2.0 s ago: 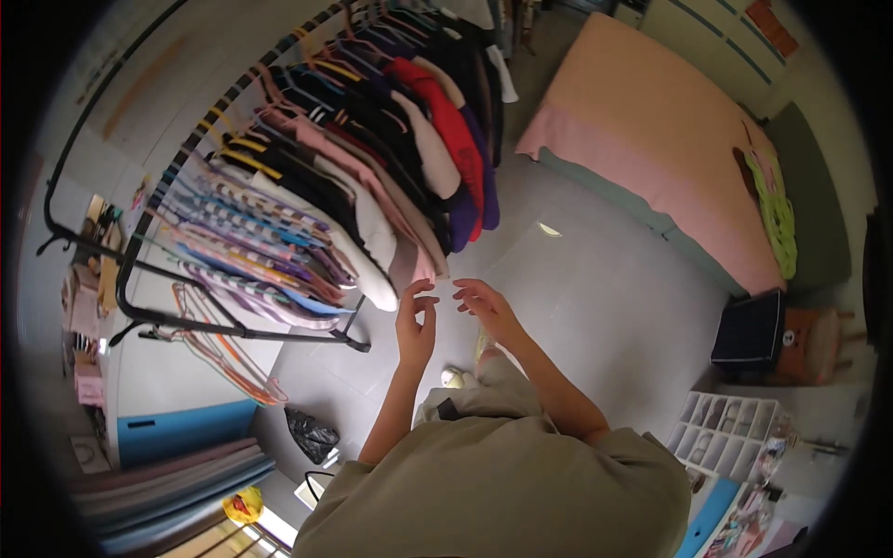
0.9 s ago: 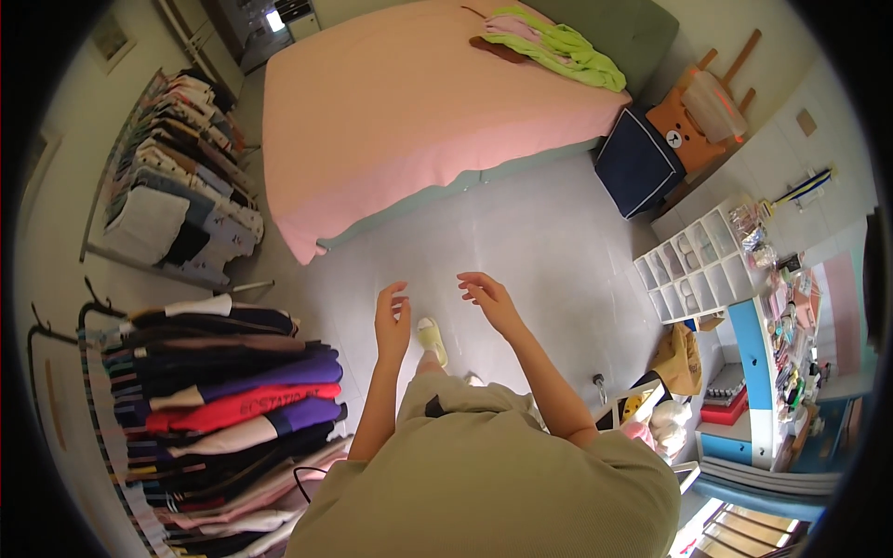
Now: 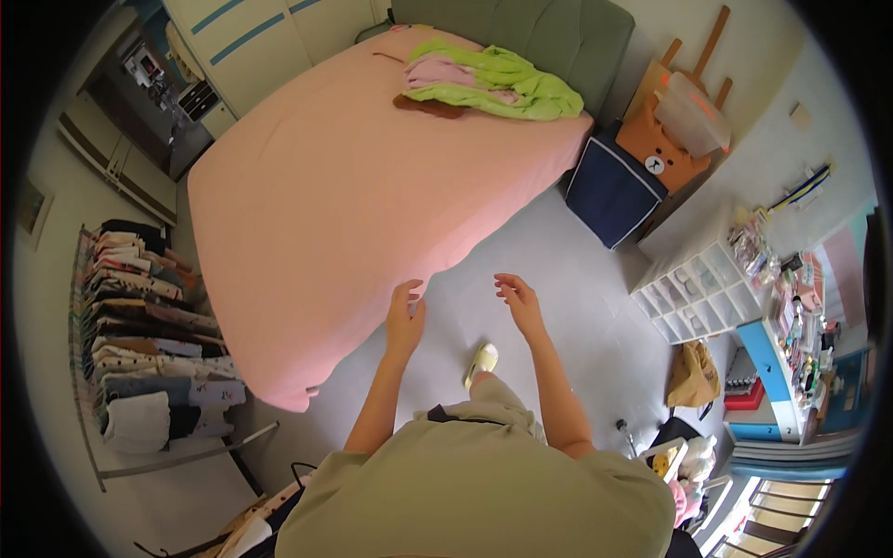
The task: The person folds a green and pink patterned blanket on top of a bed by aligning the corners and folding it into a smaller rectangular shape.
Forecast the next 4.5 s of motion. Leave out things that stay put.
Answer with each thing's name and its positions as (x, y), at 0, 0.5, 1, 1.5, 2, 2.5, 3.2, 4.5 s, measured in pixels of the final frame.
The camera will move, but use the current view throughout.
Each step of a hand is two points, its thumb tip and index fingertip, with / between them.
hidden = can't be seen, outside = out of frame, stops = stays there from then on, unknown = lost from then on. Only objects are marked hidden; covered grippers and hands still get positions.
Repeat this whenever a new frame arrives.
green and pink blanket: (488, 81) (488, 81) (488, 81) (488, 81) (482, 81) (487, 60) (450, 39) (461, 64)
left hand: (421, 301)/(420, 284) (468, 207)/(469, 193) (459, 118)/(458, 110) (461, 107)/(459, 104) (477, 107)/(477, 112) (464, 88)/(467, 102) (361, 40)/(355, 43) (478, 90)/(481, 96)
right hand: (504, 284)/(497, 274) (508, 207)/(500, 203) (494, 121)/(489, 119) (496, 113)/(494, 111) (494, 113)/(502, 104) (473, 104)/(468, 107) (465, 91)/(450, 90) (483, 104)/(473, 93)

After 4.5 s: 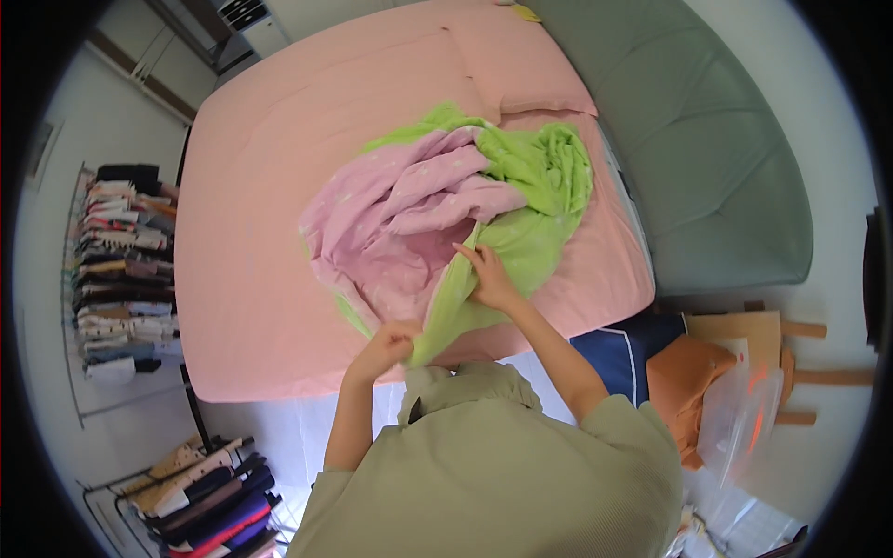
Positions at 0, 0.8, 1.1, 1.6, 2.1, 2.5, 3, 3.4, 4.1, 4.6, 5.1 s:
green and pink blanket: (446, 223) (380, 260) (332, 337) (321, 349) (305, 335) (255, 367) (240, 349) (220, 367) (302, 279) (316, 238) (377, 228)
left hand: (413, 345)/(414, 353) (237, 369)/(239, 356) (255, 399)/(271, 383) (249, 392)/(260, 377) (218, 399)/(222, 385) (158, 452)/(155, 433) (228, 381)/(215, 363) (277, 366)/(261, 339) (330, 371)/(342, 364) (335, 311)/(337, 314) (347, 279)/(353, 280)
right hand: (467, 285)/(462, 259) (357, 269)/(355, 254) (268, 435)/(255, 407) (320, 434)/(314, 413) (316, 439)/(299, 427) (290, 434)/(283, 428) (245, 400)/(239, 386) (249, 493)/(272, 490) (324, 293)/(320, 281) (326, 270)/(319, 255) (351, 285)/(353, 282)

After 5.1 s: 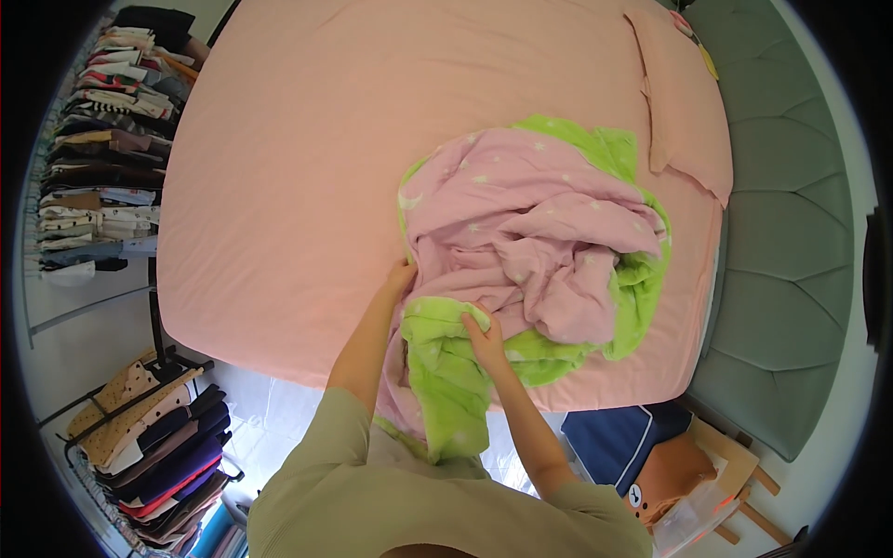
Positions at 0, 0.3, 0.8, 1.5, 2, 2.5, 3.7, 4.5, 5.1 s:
green and pink blanket: (523, 251) (508, 271) (358, 370) (401, 421) (418, 440) (396, 444) (345, 421) (231, 486) (261, 526)
left hand: (416, 260)/(419, 260) (383, 243)/(385, 233) (158, 314)/(147, 274) (297, 379)/(326, 374) (429, 294)/(461, 305) (403, 286)/(412, 254) (277, 372)/(318, 369) (94, 335)/(118, 332) (250, 517)/(275, 502)
right hand: (463, 315)/(462, 309) (485, 319)/(484, 315) (384, 389)/(385, 375) (327, 459)/(344, 464) (287, 552)/(302, 548) (298, 538)/(291, 522) (302, 458)/(311, 456) (275, 524)/(277, 519) (234, 521)/(224, 515)

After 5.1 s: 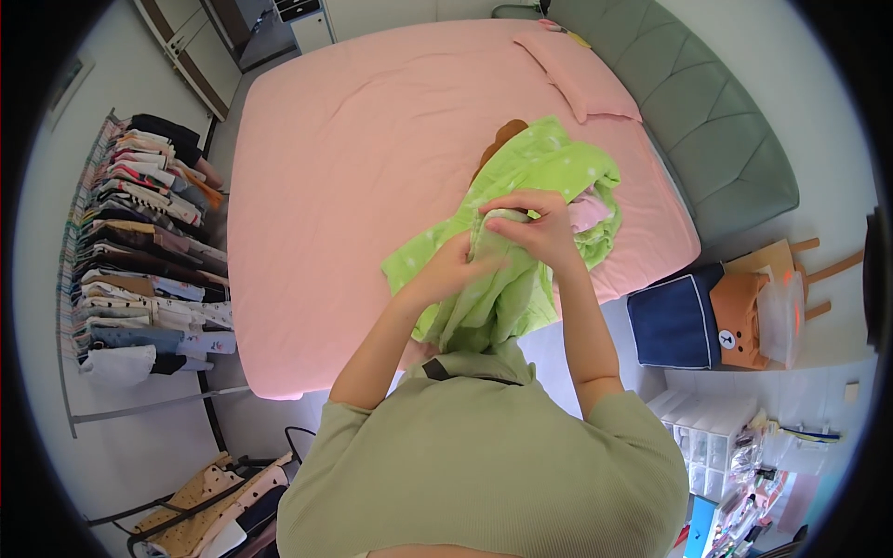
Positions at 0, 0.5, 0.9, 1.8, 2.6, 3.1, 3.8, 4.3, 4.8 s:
green and pink blanket: (509, 230) (529, 246) (549, 243) (613, 241) (636, 245) (578, 278) (328, 421) (282, 343) (245, 243)
left hand: (495, 246)/(504, 241) (504, 217)/(498, 196) (505, 269)/(498, 254) (502, 282)/(494, 266) (528, 269)/(529, 269) (409, 379)/(411, 378) (249, 513)/(250, 511) (239, 424)/(236, 419) (234, 337)/(230, 336)
right hand: (493, 225)/(488, 211) (519, 210)/(520, 189) (597, 177)/(598, 165) (760, 196)/(758, 185) (775, 206)/(769, 197) (683, 110)/(677, 105) (341, 112)/(345, 110) (235, 83)/(244, 73) (206, 64)/(214, 55)

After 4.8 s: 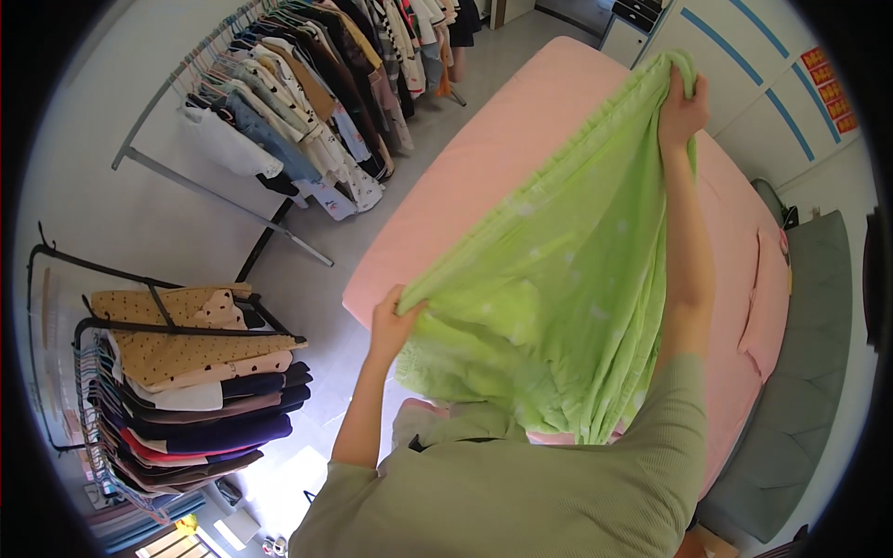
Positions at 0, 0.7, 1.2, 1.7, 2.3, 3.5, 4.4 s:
green and pink blanket: (558, 286) (490, 262) (490, 290) (506, 291) (508, 293) (515, 313) (499, 318)
left hand: (422, 304)/(418, 297) (385, 245)/(383, 247) (421, 242)/(415, 235) (415, 334)/(412, 322) (398, 357)/(397, 346) (386, 395)/(384, 389) (358, 380)/(351, 376)
right hand: (674, 67)/(683, 68) (526, 89)/(532, 83) (536, 138)/(545, 122) (490, 252)/(498, 230) (437, 338)/(430, 324) (402, 338)/(410, 314) (376, 297)/(388, 293)

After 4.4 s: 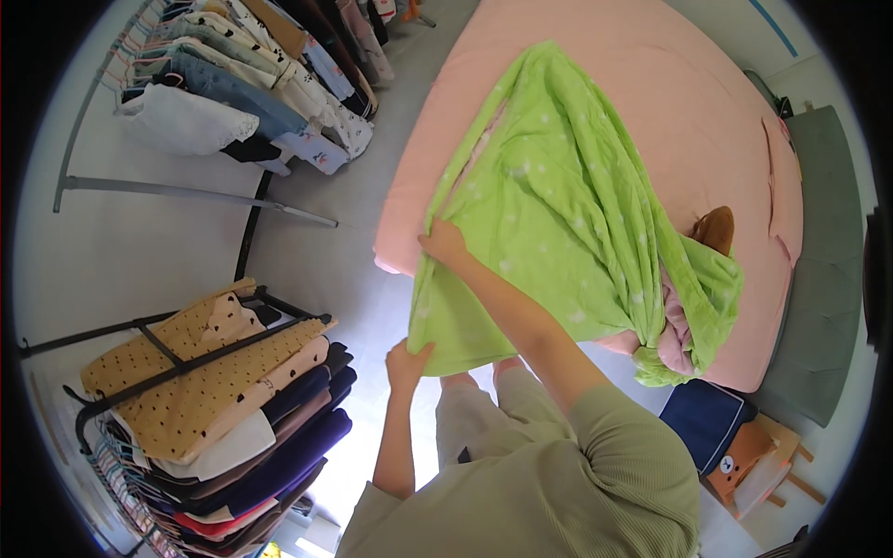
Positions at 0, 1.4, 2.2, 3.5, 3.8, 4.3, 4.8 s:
green and pink blanket: (558, 230) (602, 258) (602, 258) (602, 258) (602, 258) (606, 262) (633, 271)
brown poop emoji cushion: (713, 232) (713, 232) (713, 232) (737, 197) (779, 201) (761, 203) (761, 203)
left hand: (431, 345)/(419, 343) (599, 342)/(600, 329) (642, 263)/(638, 252) (746, 190)/(738, 171) (737, 235)/(728, 223) (683, 314)/(681, 298) (703, 254)/(692, 239)
right hand: (421, 238)/(432, 230) (630, 392)/(641, 384) (699, 329)/(702, 318) (757, 230)/(752, 232) (763, 255)/(756, 247) (686, 318)/(684, 312) (722, 349)/(712, 342)

